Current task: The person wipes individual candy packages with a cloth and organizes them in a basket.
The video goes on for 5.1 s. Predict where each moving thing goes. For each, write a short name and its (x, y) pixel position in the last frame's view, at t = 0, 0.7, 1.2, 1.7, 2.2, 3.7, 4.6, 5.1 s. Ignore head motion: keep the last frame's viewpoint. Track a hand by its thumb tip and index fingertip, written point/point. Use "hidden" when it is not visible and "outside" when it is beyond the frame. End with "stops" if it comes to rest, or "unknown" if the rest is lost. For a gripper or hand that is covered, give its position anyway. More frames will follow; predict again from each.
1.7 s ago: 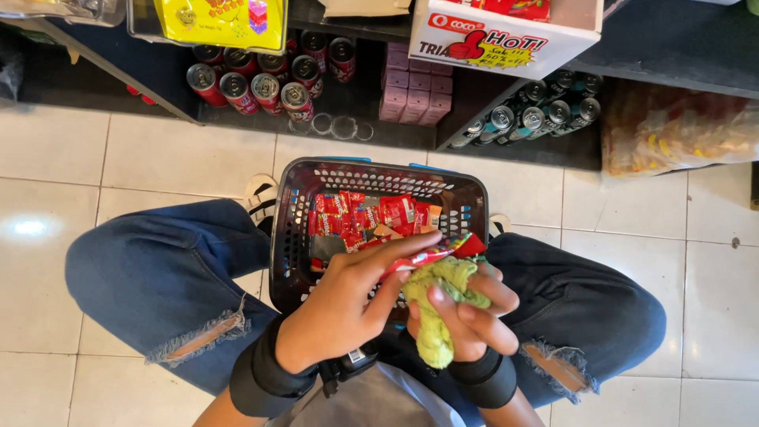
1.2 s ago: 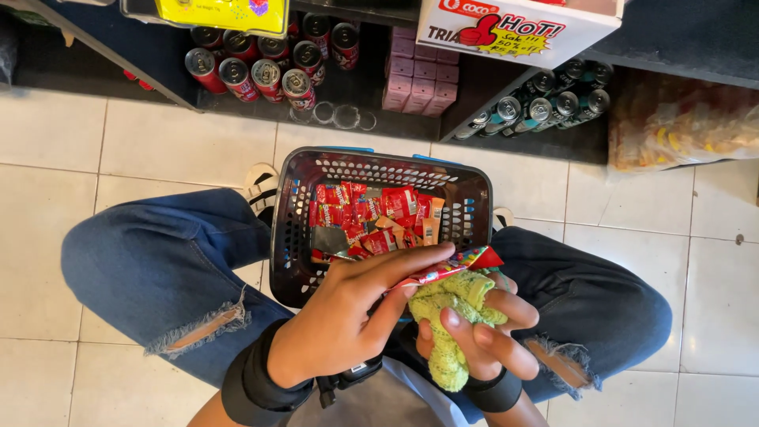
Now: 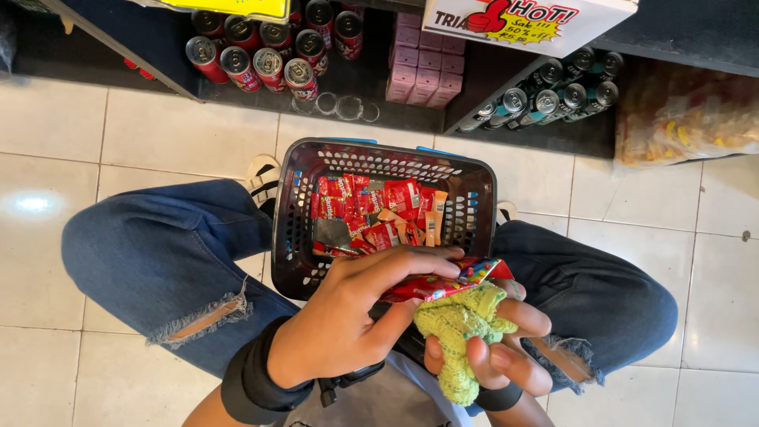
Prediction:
light green knitted cloth: (460, 336) (434, 324) (432, 286) (428, 270) (425, 268) (418, 270) (424, 272) (421, 256)
red Skittles packet: (448, 279) (456, 254) hidden hidden hidden (393, 229) (377, 261) (388, 231)
left hand: (411, 302)/(449, 267) (402, 290)/(451, 234) (408, 275)/(437, 226) (410, 263)/(430, 223) (402, 260)/(423, 217) (383, 233)/(405, 226) (399, 234)/(394, 206) (378, 226)/(399, 241)
right hand: (432, 327)/(471, 344) (397, 309)/(422, 317) (415, 263)/(442, 263) (409, 250)/(430, 246) (410, 249)/(428, 247) (408, 248)/(427, 248) (400, 267)/(425, 249) (401, 251)/(424, 238)

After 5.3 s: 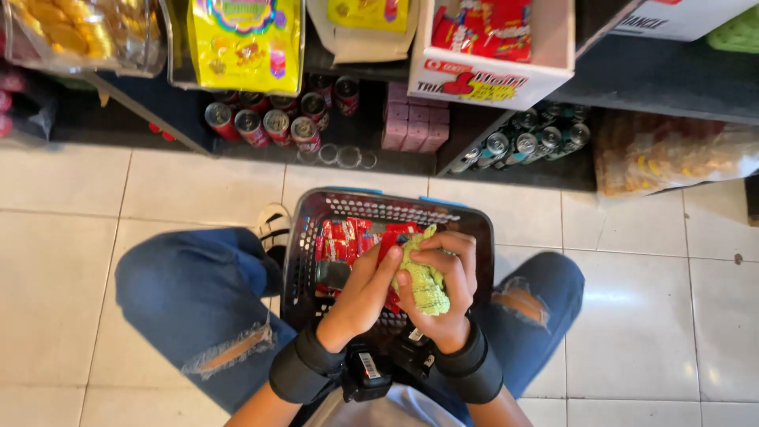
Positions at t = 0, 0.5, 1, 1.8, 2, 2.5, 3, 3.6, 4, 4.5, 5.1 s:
light green knitted cloth: (423, 270) (440, 244) (428, 212) (417, 229) (395, 266) (396, 259) (395, 267) (406, 244) (414, 254) (420, 238) (403, 237)
red Skittles packet: (390, 243) (407, 208) (393, 191) (383, 209) (404, 205) (393, 206) (396, 209) (384, 222) (392, 214) (394, 191) (400, 215)
left hand: (395, 246)/(412, 254) (417, 212)/(426, 225) (398, 201)/(417, 205) (377, 219)/(408, 198) (374, 218)/(407, 195) (361, 213)/(392, 202) (360, 205)/(394, 207) (364, 202)/(358, 227) (360, 201)/(386, 201) (379, 226)/(384, 202) (387, 248)/(401, 215)
right hand: (399, 266)/(417, 253) (417, 234)/(435, 221) (407, 206)/(433, 189) (408, 218)/(419, 205) (381, 247)/(391, 234) (385, 242)/(394, 231) (377, 256)/(386, 243) (390, 237)/(398, 225) (393, 247)/(402, 233) (407, 226)/(419, 211) (386, 227)/(395, 216)

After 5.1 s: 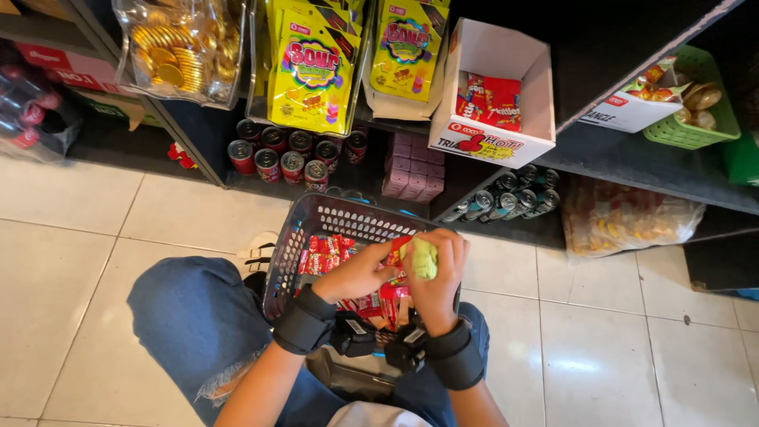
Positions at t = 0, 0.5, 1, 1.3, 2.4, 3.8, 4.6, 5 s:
light green knitted cloth: (422, 257) (423, 251) (415, 258) (418, 259) (564, 142) (368, 309) (416, 268) (437, 291)
red Skittles packet: (400, 253) (392, 262) (386, 262) (397, 255) (545, 87) (485, 113) stops
red Skittles packet: hidden hidden hidden hidden hidden (378, 282) (386, 259) (399, 270)
left hand: (398, 273)/(414, 244) (404, 292)/(416, 257) (401, 287)/(413, 250) (400, 284)/(415, 249) (523, 119)/(523, 105) (340, 307)/(336, 296) (385, 267)/(382, 249) (400, 284)/(398, 272)
right hand: (406, 249)/(418, 238) (411, 239)/(421, 229) (406, 245)/(417, 233) (404, 251)/(413, 237) (540, 130)/(574, 112) (363, 319)/(366, 301) (409, 259)/(416, 248) (429, 280)/(440, 268)

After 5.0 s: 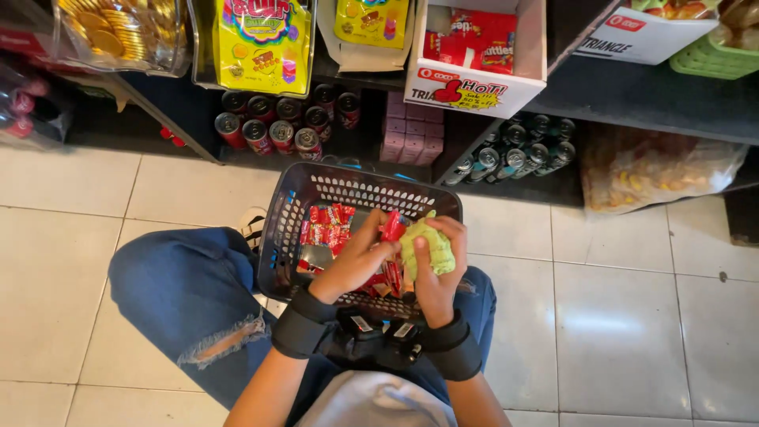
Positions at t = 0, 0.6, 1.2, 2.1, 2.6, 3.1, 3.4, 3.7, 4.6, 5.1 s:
light green knitted cloth: (427, 248) (426, 251) (442, 254) (439, 242) (422, 232) (414, 227) (412, 231) (416, 241) (431, 247) (424, 246)
red Skittles packet: (394, 228) (385, 233) (400, 231) (393, 227) (379, 233) (361, 222) (375, 236) (390, 249) (391, 250) (383, 248)
left hand: (393, 242)/(392, 230) (379, 222)/(403, 226) (406, 242)/(429, 215) (425, 265)/(404, 198) (418, 273)/(400, 207) (398, 247)/(364, 196) (394, 245)/(379, 223) (406, 269)/(394, 230) (407, 272)/(394, 230) (404, 262)/(390, 234)
right hand: (419, 237)/(430, 224) (400, 241)/(419, 227) (424, 240)/(444, 234) (438, 262)/(446, 224) (446, 248)/(448, 216) (448, 243)/(459, 212) (416, 257)/(431, 210) (423, 253)/(429, 240) (447, 246)/(458, 243) (449, 242)/(467, 240)

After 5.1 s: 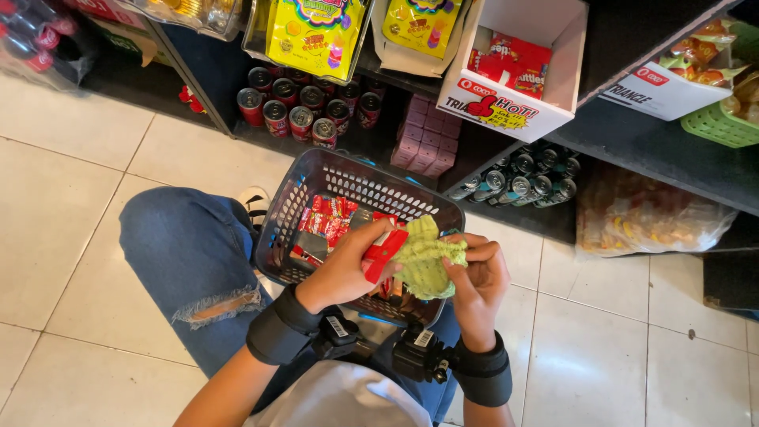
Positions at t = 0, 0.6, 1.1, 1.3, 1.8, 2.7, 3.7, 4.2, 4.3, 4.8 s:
light green knitted cloth: (426, 257) (430, 270) (424, 261) (418, 254) (406, 258) (417, 269) (414, 275) (399, 280) (400, 283) (409, 280)
red Skittles packet: (383, 254) (387, 260) (376, 248) (373, 241) (371, 234) (384, 244) (385, 255) (378, 248) stops
left hand: (403, 270)/(394, 241) (404, 275)/(408, 241) (399, 263)/(389, 239) (400, 254)/(385, 234) (389, 234)/(384, 213) (401, 258)/(396, 227) (404, 277)/(393, 235) (400, 260)/(389, 231) (402, 260)/(390, 230) (394, 283)/(388, 224)
right hand: (450, 258)/(468, 258) (463, 252)/(476, 250) (466, 252)/(478, 246) (461, 248)/(470, 246) (446, 253)/(440, 241) (434, 264)/(438, 249) (424, 280)/(425, 253) (426, 271)/(425, 257) (428, 267)/(424, 254) (424, 276)/(421, 260)

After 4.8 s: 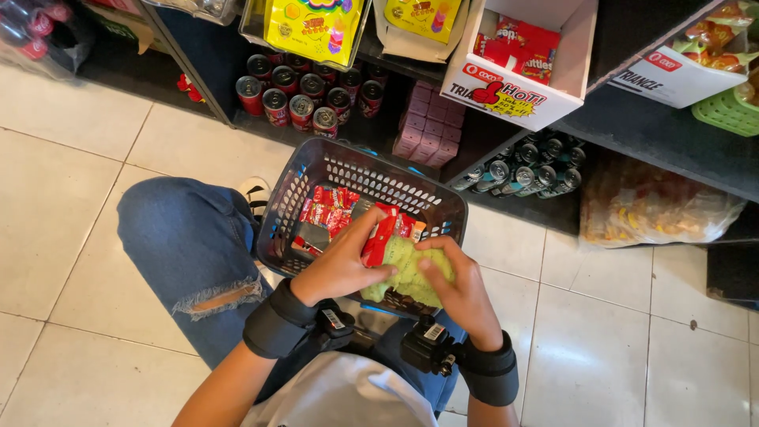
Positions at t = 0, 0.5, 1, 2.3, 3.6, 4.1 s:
light green knitted cloth: (409, 270) (411, 270) (412, 253) (419, 249) (423, 235) (428, 238)
red Skittles packet: (379, 238) (385, 243) (369, 220) (390, 237) (378, 239) (379, 248)
left hand: (394, 274)/(388, 213) (401, 281)/(396, 217) (400, 240)/(380, 208) (412, 268)/(420, 210) (398, 262)/(408, 215) (410, 266)/(409, 228)
right hand: (425, 266)/(421, 250) (419, 272)/(425, 246) (431, 251)/(435, 226) (413, 262)/(421, 228) (435, 250)/(448, 209) (401, 254)/(442, 216)

